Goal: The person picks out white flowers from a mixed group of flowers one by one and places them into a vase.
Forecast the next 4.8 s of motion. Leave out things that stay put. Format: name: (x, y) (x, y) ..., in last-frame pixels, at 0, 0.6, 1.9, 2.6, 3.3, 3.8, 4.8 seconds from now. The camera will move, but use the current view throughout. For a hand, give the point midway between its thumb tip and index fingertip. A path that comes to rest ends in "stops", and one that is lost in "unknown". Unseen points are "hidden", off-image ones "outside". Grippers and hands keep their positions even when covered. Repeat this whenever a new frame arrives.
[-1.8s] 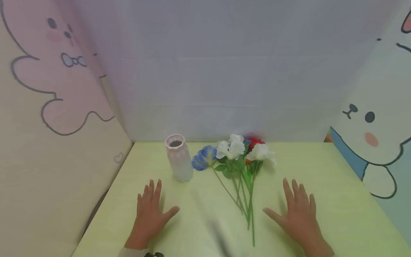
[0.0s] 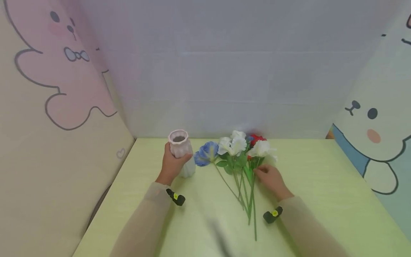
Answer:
white iris flower: (261, 151) (261, 150) (263, 143) (241, 149) (222, 123) (222, 106) (228, 81)
right hand: (255, 171) (253, 173) (247, 167) (233, 168) (219, 146) (213, 131) (207, 104)

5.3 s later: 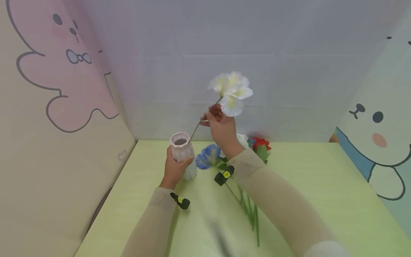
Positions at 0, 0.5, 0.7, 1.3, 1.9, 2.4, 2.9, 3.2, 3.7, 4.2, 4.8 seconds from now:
white iris flower: (230, 93) (233, 97) (231, 98) (216, 107) (201, 109) (191, 122) (173, 134) stops
right hand: (206, 110) (207, 113) (205, 116) (196, 124) (189, 130) (188, 135) (189, 136) (192, 136) (213, 133) (239, 144) (252, 159)

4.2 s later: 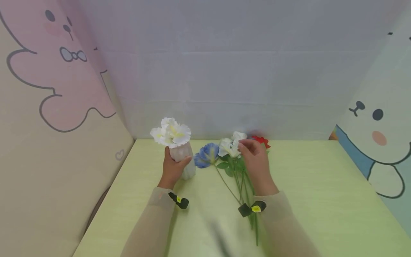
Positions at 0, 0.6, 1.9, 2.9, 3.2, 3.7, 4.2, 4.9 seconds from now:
white rose with leafy stem: (240, 136) (240, 136) (240, 136) (239, 137) (240, 137) (239, 134) (239, 130) (239, 124)
right hand: (238, 143) (251, 158) (243, 178) (246, 178) (242, 177) (240, 176) stops

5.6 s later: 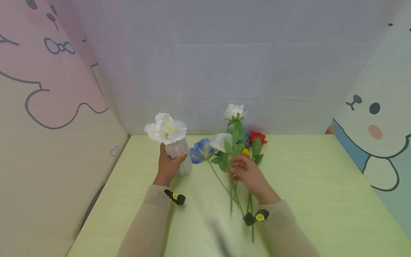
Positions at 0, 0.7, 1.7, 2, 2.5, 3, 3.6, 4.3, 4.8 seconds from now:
white rose with leafy stem: (235, 114) (231, 105) (228, 82) (239, 77) (253, 72) (273, 75) (273, 69) (281, 63) (275, 64)
right hand: (230, 165) (225, 161) (211, 142) (209, 135) (212, 125) (216, 118) (214, 113) (216, 108) (212, 108)

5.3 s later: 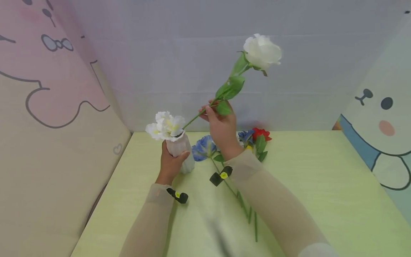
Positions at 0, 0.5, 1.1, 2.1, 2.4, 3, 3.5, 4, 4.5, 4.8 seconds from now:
white rose with leafy stem: (261, 53) (243, 56) (229, 59) (201, 74) (198, 77) (182, 93) stops
right hand: (206, 104) (198, 108) (191, 111) (181, 123) (180, 127) (186, 124) (194, 126) (209, 126) (222, 138) (227, 147)

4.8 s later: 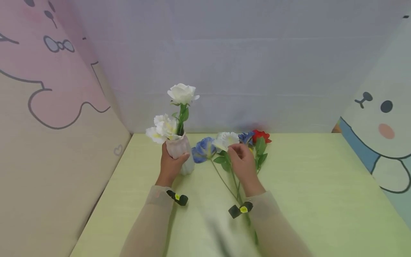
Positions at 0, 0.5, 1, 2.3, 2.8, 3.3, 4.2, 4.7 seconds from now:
white iris flower: (226, 141) (226, 141) (226, 141) (229, 142) (230, 140) (232, 136) (230, 130) (236, 130)
right hand: (228, 148) (238, 152) (234, 159) (234, 173) (231, 170) (232, 166) (231, 161) (228, 162)

